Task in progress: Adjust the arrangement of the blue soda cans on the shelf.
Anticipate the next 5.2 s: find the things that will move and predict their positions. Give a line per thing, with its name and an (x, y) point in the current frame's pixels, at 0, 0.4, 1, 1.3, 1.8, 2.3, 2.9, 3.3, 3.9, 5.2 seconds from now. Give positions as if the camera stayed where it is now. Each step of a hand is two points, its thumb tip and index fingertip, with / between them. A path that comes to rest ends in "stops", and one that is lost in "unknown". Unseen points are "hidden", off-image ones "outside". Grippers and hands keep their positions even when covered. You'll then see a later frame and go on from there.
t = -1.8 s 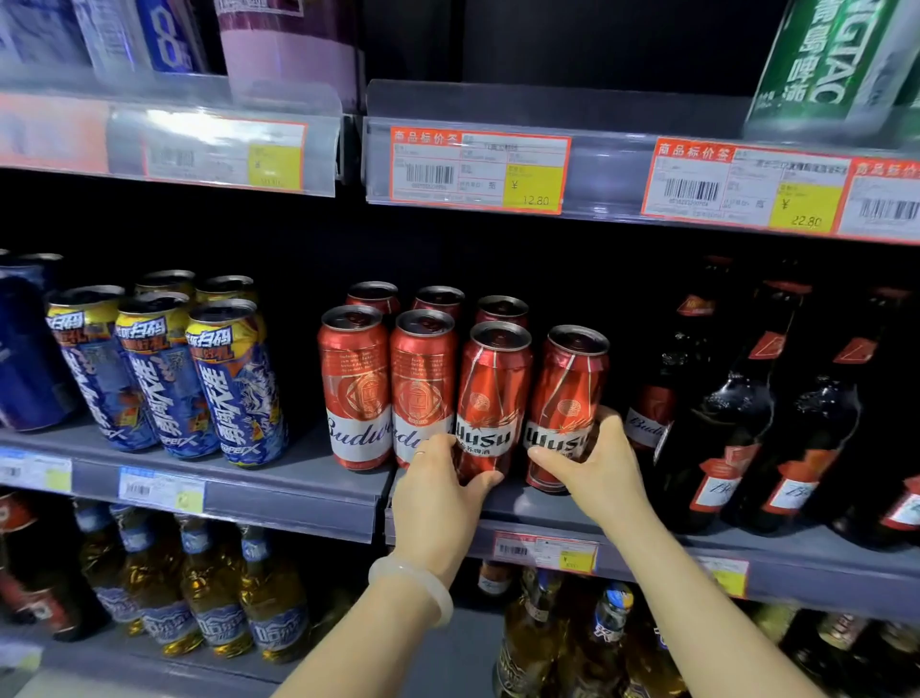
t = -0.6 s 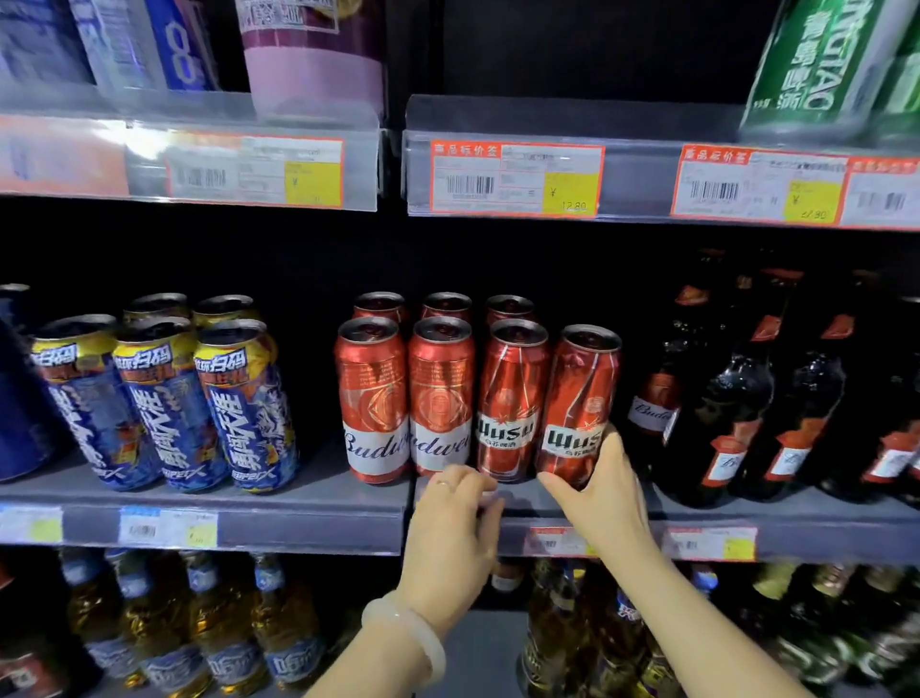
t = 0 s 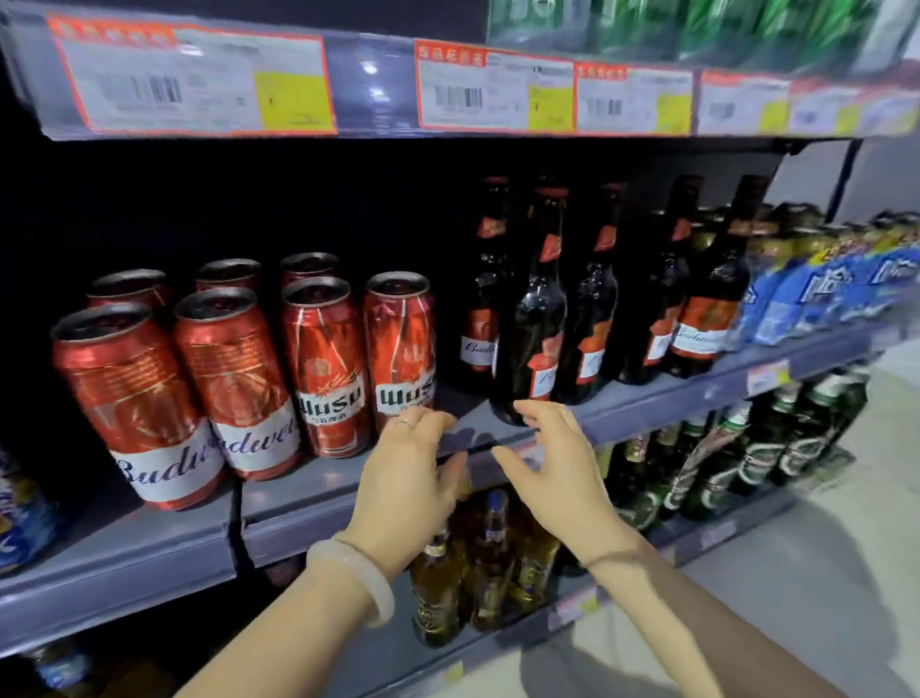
brown Budweiser bottle with red label: (532, 331) (532, 331) (534, 329) (522, 334) (508, 334) (493, 325) (486, 329) (480, 330) stops
brown Budweiser bottle with trophy label: (589, 317) (589, 317) (586, 312) (571, 314) (561, 318) (554, 312) (545, 311) (549, 312) (568, 307) (568, 307)
brown Budweiser bottle with red label: (658, 302) (658, 302) (658, 302) (658, 302) (658, 302) (658, 302) (658, 302) (658, 302) (658, 302) (617, 274)
brown Budweiser bottle with trophy label: (714, 292) (714, 292) (714, 292) (714, 292) (714, 292) (714, 292) (714, 292) (714, 292) (714, 292) (693, 289)
left hand: (463, 444)/(453, 409) (554, 409)/(492, 346) (553, 387)/(499, 352) (546, 389)/(494, 355) (528, 380)/(488, 361) (520, 384)/(468, 356) (515, 396)/(473, 360) (512, 396)/(469, 358) (654, 396)/(628, 347) (598, 321)/(542, 302)
right hand: (495, 441)/(508, 395) (589, 381)/(624, 317) (566, 377)/(593, 344) (554, 378)/(583, 343) (550, 379)/(569, 340) (545, 378)/(557, 343) (532, 381)/(545, 335) (528, 380)/(554, 340) (673, 379)/(701, 342) (657, 340)/(678, 318)

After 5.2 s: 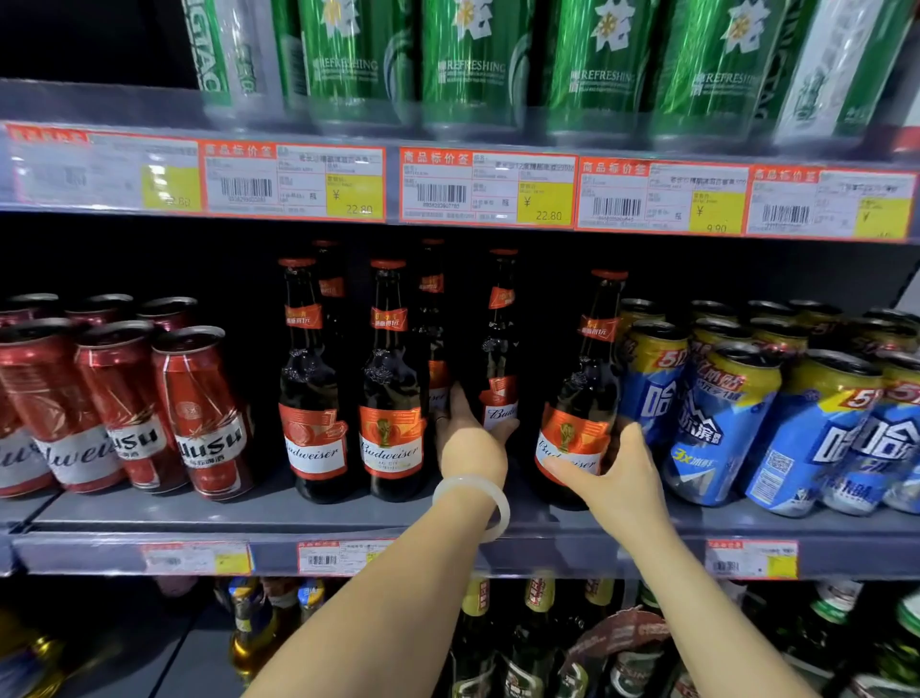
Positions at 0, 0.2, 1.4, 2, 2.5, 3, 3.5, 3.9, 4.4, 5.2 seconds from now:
brown Budweiser bottle with red label: (312, 403) (312, 403) (312, 400) (311, 397) (303, 393) (284, 388) stops
brown Budweiser bottle with red label: (497, 367) (501, 358) (501, 358) (497, 352) (490, 346) (453, 342) stops
brown Budweiser bottle with trophy label: (582, 406) (577, 408) (466, 397) (460, 393) (460, 393) (460, 393) (460, 393) (460, 393) (517, 398) (544, 390)
left hand: (509, 418)/(454, 381) (495, 466)/(464, 423) (371, 464)/(308, 426) (344, 460)/(316, 426) (345, 454)/(303, 396) (418, 430)/(379, 354) (371, 290)/(337, 235) (415, 393)/(389, 331) (429, 443)/(356, 392) (354, 437)/(258, 390)
right hand: (541, 459)/(592, 439) (537, 462)/(587, 440) (457, 460)/(478, 416) (488, 422)/(506, 368) (537, 406)/(524, 352) (516, 321)/(517, 293) (441, 238)/(440, 199) (472, 311)/(518, 269) (481, 444)/(529, 383) (442, 403)/(467, 372)

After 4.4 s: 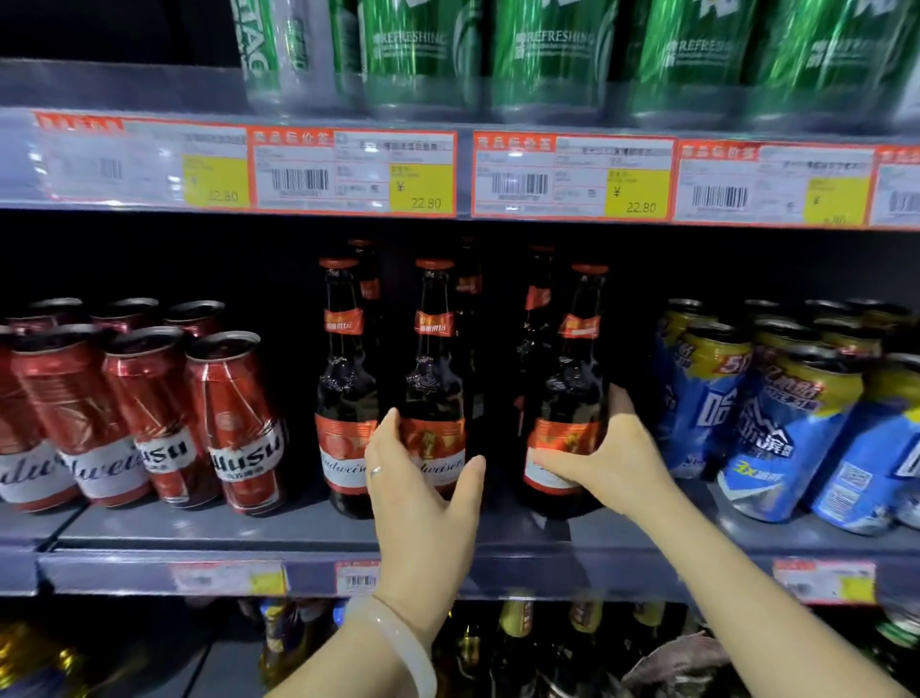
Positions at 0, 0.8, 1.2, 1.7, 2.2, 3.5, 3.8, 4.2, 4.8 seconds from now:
brown Budweiser bottle with trophy label: (434, 403) (434, 403) (432, 405) (468, 422) (370, 449) (291, 447) (293, 449) (298, 444) (382, 449)
brown Budweiser bottle with trophy label: (569, 407) (603, 401) stops
brown Budweiser bottle with red label: (470, 338) (470, 338) (470, 338) (470, 338) (470, 338) (423, 369) (424, 370) (428, 372) (440, 373)
left hand: (476, 457)/(397, 401) (402, 453)/(297, 402) (425, 507)/(374, 447) (503, 495)/(468, 431) (430, 551)/(357, 454) (359, 533)/(281, 453) (360, 530)/(281, 452) (363, 526)/(284, 450) (441, 535)/(363, 450)
right hand: (529, 457)/(576, 390) (490, 413)/(514, 380) (404, 465)/(446, 429) (446, 490)/(475, 436) (459, 393)/(491, 351) (411, 378)/(459, 317) (411, 407)/(463, 341) (416, 413)/(461, 347) (437, 440)/(462, 407)

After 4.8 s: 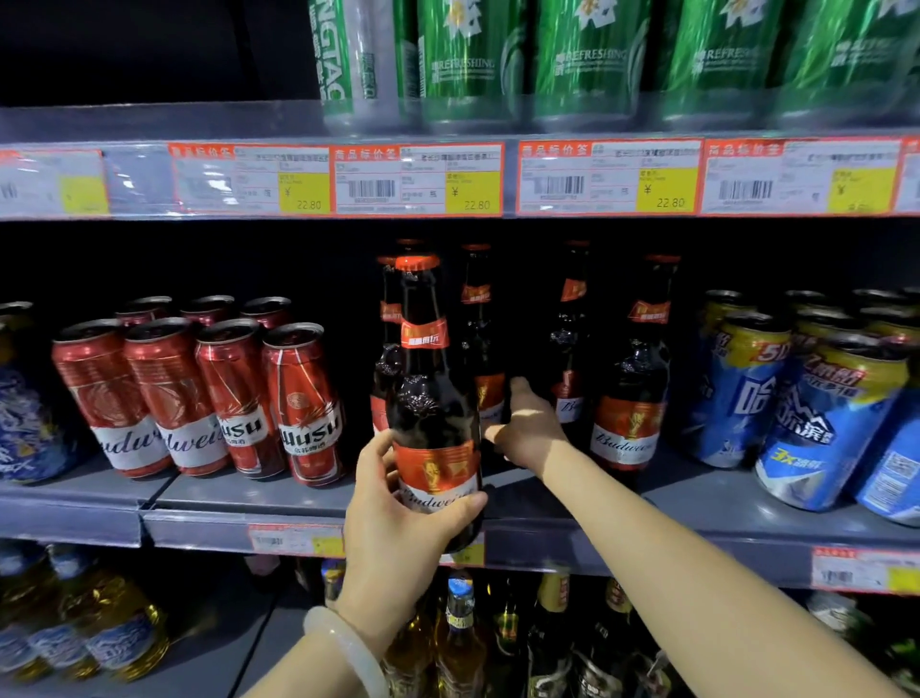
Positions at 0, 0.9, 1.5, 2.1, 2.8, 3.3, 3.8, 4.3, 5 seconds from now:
brown Budweiser bottle with trophy label: (433, 425) (452, 414) (500, 397) (480, 390) stops
brown Budweiser bottle with red label: (569, 353) (569, 353) (569, 353) (569, 353) (569, 353) (569, 353) (584, 348) (546, 329) (562, 344)
brown Budweiser bottle with trophy label: (635, 384) (635, 384) (635, 384) (635, 384) (633, 392) (553, 390) (552, 375) stops
brown Budweiser bottle with red label: (482, 360) (480, 245) stops
left hand: (485, 503)/(414, 426) (506, 486)/(441, 415) (528, 482)/(509, 436) (466, 451)/(402, 414) (554, 507)/(514, 437) (540, 493)/(509, 441) (482, 477)/(441, 436) (435, 467)/(386, 408) (598, 521)/(574, 443)
right hand: (478, 423)/(501, 394) (521, 391)/(509, 399) (490, 448)/(513, 402) (472, 438)/(486, 406) (599, 450)/(635, 410) (523, 446)/(563, 415) (578, 432)/(595, 388) (555, 412)/(552, 373) (637, 463)/(635, 442)

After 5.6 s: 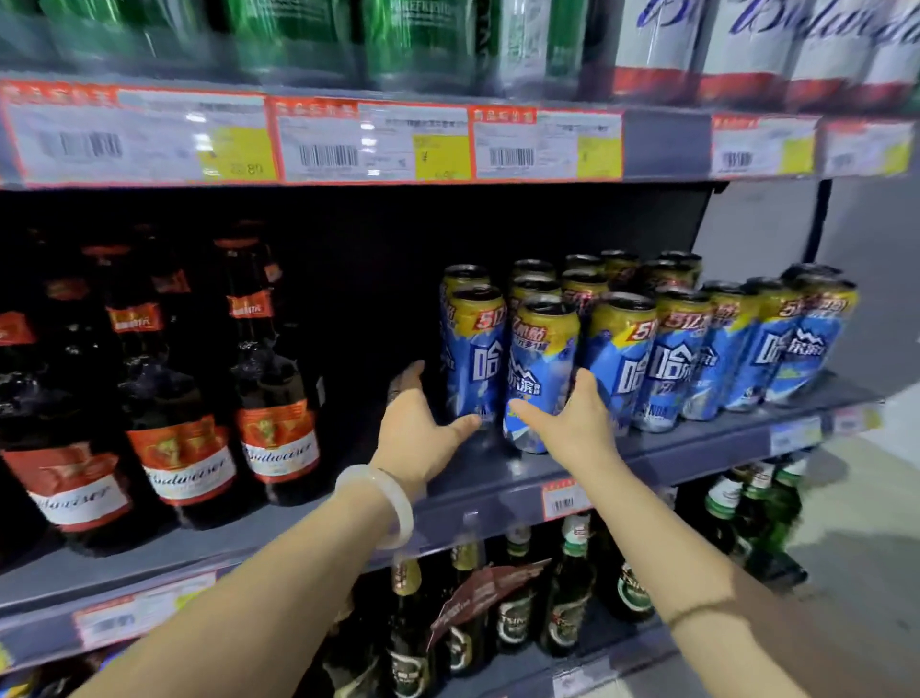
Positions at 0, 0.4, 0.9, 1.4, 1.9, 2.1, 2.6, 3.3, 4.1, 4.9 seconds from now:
blue and yellow Harbin can: (476, 357) (475, 356) (466, 377) stops
blue and yellow Harbin can: (618, 360) (618, 360) (618, 360) (618, 360) (618, 360) (618, 360) (618, 360) (618, 360) (618, 360) (588, 367)
blue and yellow Harbin can: (460, 309) (460, 309) (460, 309) (460, 309) (460, 309) (465, 295) (461, 296) (432, 301) (447, 296) (447, 296)
blue and yellow Harbin can: (533, 295) (533, 295) (533, 295) (533, 295) (533, 295) (533, 295) (537, 291) (495, 295) (513, 290) (513, 290)
left hand: (479, 413)/(418, 357) (499, 397)/(467, 358) (494, 424)/(457, 371) (494, 425)/(464, 371) (437, 280)/(427, 263) (457, 291)/(448, 258) (488, 311)/(485, 285) (434, 334)/(450, 301) (517, 242)/(501, 248) (556, 357)/(542, 303)
right hand: (513, 396)/(573, 364) (510, 419)/(551, 391) (499, 433)/(529, 394) (499, 428)/(531, 390) (558, 293)/(563, 268) (550, 305)/(525, 261) (549, 338)/(507, 294) (517, 311)/(465, 284) (599, 284)/(578, 264) (598, 355)/(567, 281)

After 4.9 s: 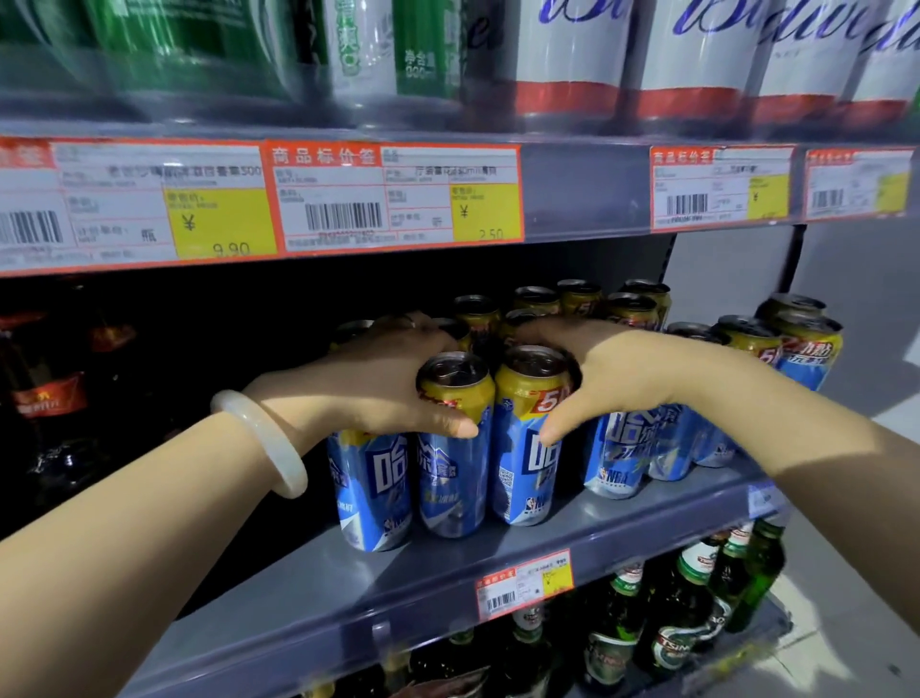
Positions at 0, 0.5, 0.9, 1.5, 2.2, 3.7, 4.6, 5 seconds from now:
blue and yellow Harbin can: (621, 435) (625, 418) (596, 428) (598, 427) (598, 427) (592, 427) (587, 433) (587, 433)
blue and yellow Harbin can: (677, 425) (677, 425) (677, 425) (677, 425) (677, 425) (654, 413) (646, 419) (646, 419)
blue and yellow Harbin can: (730, 396) (730, 396) (730, 396) (730, 396) (730, 396) (730, 396) (730, 396) (753, 380)
blue and yellow Harbin can: (523, 328) (523, 328) (523, 328) (449, 346) (513, 334) hidden hidden hidden
left hand: (481, 434)/(473, 358) (575, 430)/(549, 345) (576, 432)/(543, 348) (487, 344)/(493, 312) (510, 353)/(510, 316) (627, 405)/(610, 343) (703, 334)/(660, 326) (705, 305)/(658, 320)
right hand: (534, 429)/(504, 330) (624, 412)/(608, 328) (596, 428)/(569, 337) (521, 345)/(516, 319) (562, 347)/(557, 322) (661, 406)/(633, 322) (753, 398)/(740, 309) (746, 391)/(699, 334)

